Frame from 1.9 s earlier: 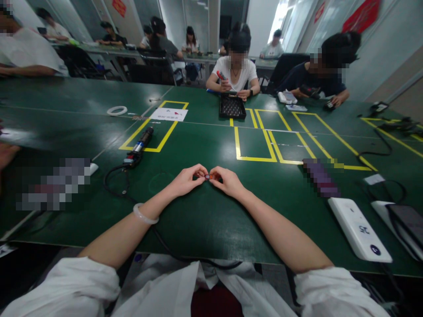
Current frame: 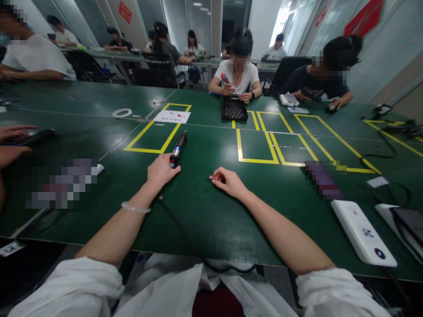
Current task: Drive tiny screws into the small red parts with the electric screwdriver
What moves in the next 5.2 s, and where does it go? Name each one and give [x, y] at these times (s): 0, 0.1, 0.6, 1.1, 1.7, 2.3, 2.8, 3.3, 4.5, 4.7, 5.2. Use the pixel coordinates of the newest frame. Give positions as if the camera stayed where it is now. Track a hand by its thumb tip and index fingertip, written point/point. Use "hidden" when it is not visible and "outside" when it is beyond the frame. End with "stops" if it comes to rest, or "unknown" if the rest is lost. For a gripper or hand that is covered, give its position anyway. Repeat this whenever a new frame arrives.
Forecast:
black and blue electric screwdriver: [177, 151] [188, 154] [214, 164] [217, 167] [217, 167] [214, 167] [166, 150] [140, 147] stops
left hand: [180, 167]/[173, 157] [190, 170]/[184, 158] [209, 185]/[211, 167] [208, 188]/[214, 170] [214, 187]/[213, 170] [209, 181]/[210, 167] [165, 164]/[159, 153] [142, 161]/[131, 151] [212, 181]/[217, 169] [211, 181]/[215, 169] [210, 176]/[214, 171]

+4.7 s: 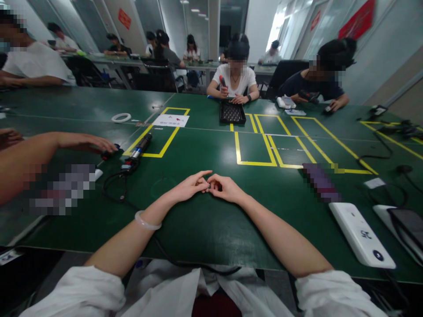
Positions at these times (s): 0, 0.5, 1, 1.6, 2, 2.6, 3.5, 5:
black and blue electric screwdriver: [138, 151] [138, 151] [138, 151] [138, 151] [138, 151] [136, 153] [201, 162] [213, 168]
left hand: [210, 185]/[213, 172] [208, 180]/[213, 175] [212, 183]/[213, 181] [210, 181]/[211, 182] [158, 158]/[149, 149] [144, 164]/[134, 161] [200, 179]/[197, 167] [210, 184]/[209, 173]
right hand: [211, 191]/[208, 186] [210, 185]/[211, 184] [213, 178]/[214, 184] [212, 184]/[213, 180] stops

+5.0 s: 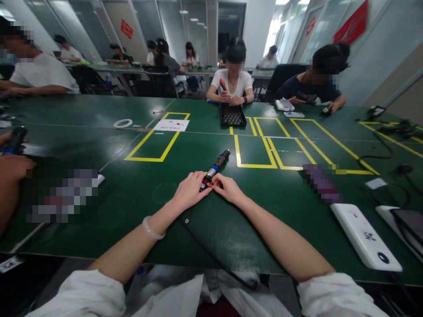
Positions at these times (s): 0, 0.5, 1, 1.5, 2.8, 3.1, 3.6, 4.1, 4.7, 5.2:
black and blue electric screwdriver: [213, 172] [213, 172] [194, 162] [140, 155] stops
left hand: [210, 188]/[209, 176] [210, 187]/[210, 173] [193, 176]/[189, 163] [142, 167]/[133, 159] [137, 162]/[132, 161] [171, 161]/[171, 158] [216, 184]/[214, 178] [215, 185]/[214, 179] [214, 185]/[215, 182] [215, 185]/[215, 183]

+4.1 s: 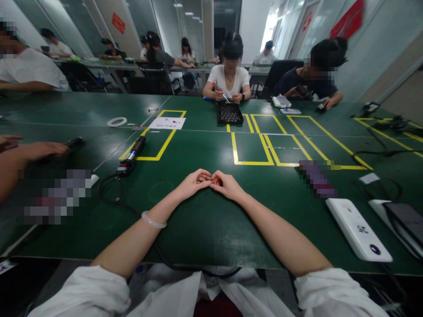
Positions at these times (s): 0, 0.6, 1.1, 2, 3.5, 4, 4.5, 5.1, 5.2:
black and blue electric screwdriver: [132, 154] [132, 154] [132, 154] [132, 154] [159, 156] [203, 165] [207, 168] stops
left hand: [211, 183]/[211, 177] [211, 183]/[211, 180] [211, 183]/[212, 182] [210, 182]/[210, 180] [166, 170]/[157, 163] [202, 184]/[202, 168] [204, 187]/[207, 171] [209, 187]/[208, 170] [210, 185]/[208, 170]

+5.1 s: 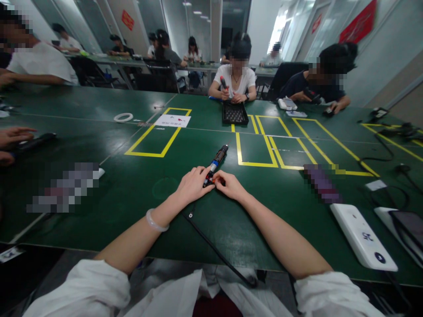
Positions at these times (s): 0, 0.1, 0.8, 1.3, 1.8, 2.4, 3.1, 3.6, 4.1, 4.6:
black and blue electric screwdriver: [213, 166] [213, 166] [197, 159] [139, 153] stops
left hand: [213, 185]/[212, 169] [213, 183]/[212, 168] [197, 172]/[193, 158] [143, 164]/[134, 155] [136, 163]/[130, 162] [203, 170]/[204, 169] [214, 183]/[216, 175] [214, 180]/[216, 175] stops

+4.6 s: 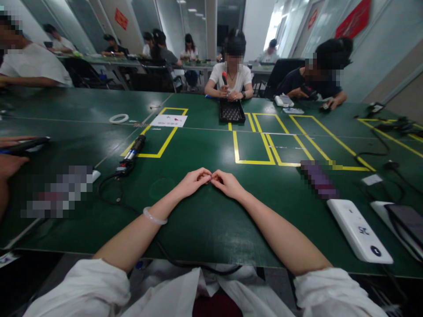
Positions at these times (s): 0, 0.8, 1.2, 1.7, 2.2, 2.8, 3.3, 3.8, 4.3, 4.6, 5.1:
black and blue electric screwdriver: [132, 153] [132, 153] [132, 153] [132, 153] [132, 153] [132, 153] [132, 154] [136, 154] [187, 159] [210, 166] [211, 168]
left hand: [210, 178]/[212, 177] [211, 179]/[212, 177] [211, 180]/[212, 178] [211, 179]/[212, 177] [210, 177]/[210, 177] [211, 180]/[211, 177] [143, 161]/[130, 157] [146, 166]/[133, 161] [189, 174]/[185, 162] [207, 183]/[209, 167] [208, 186]/[210, 168]

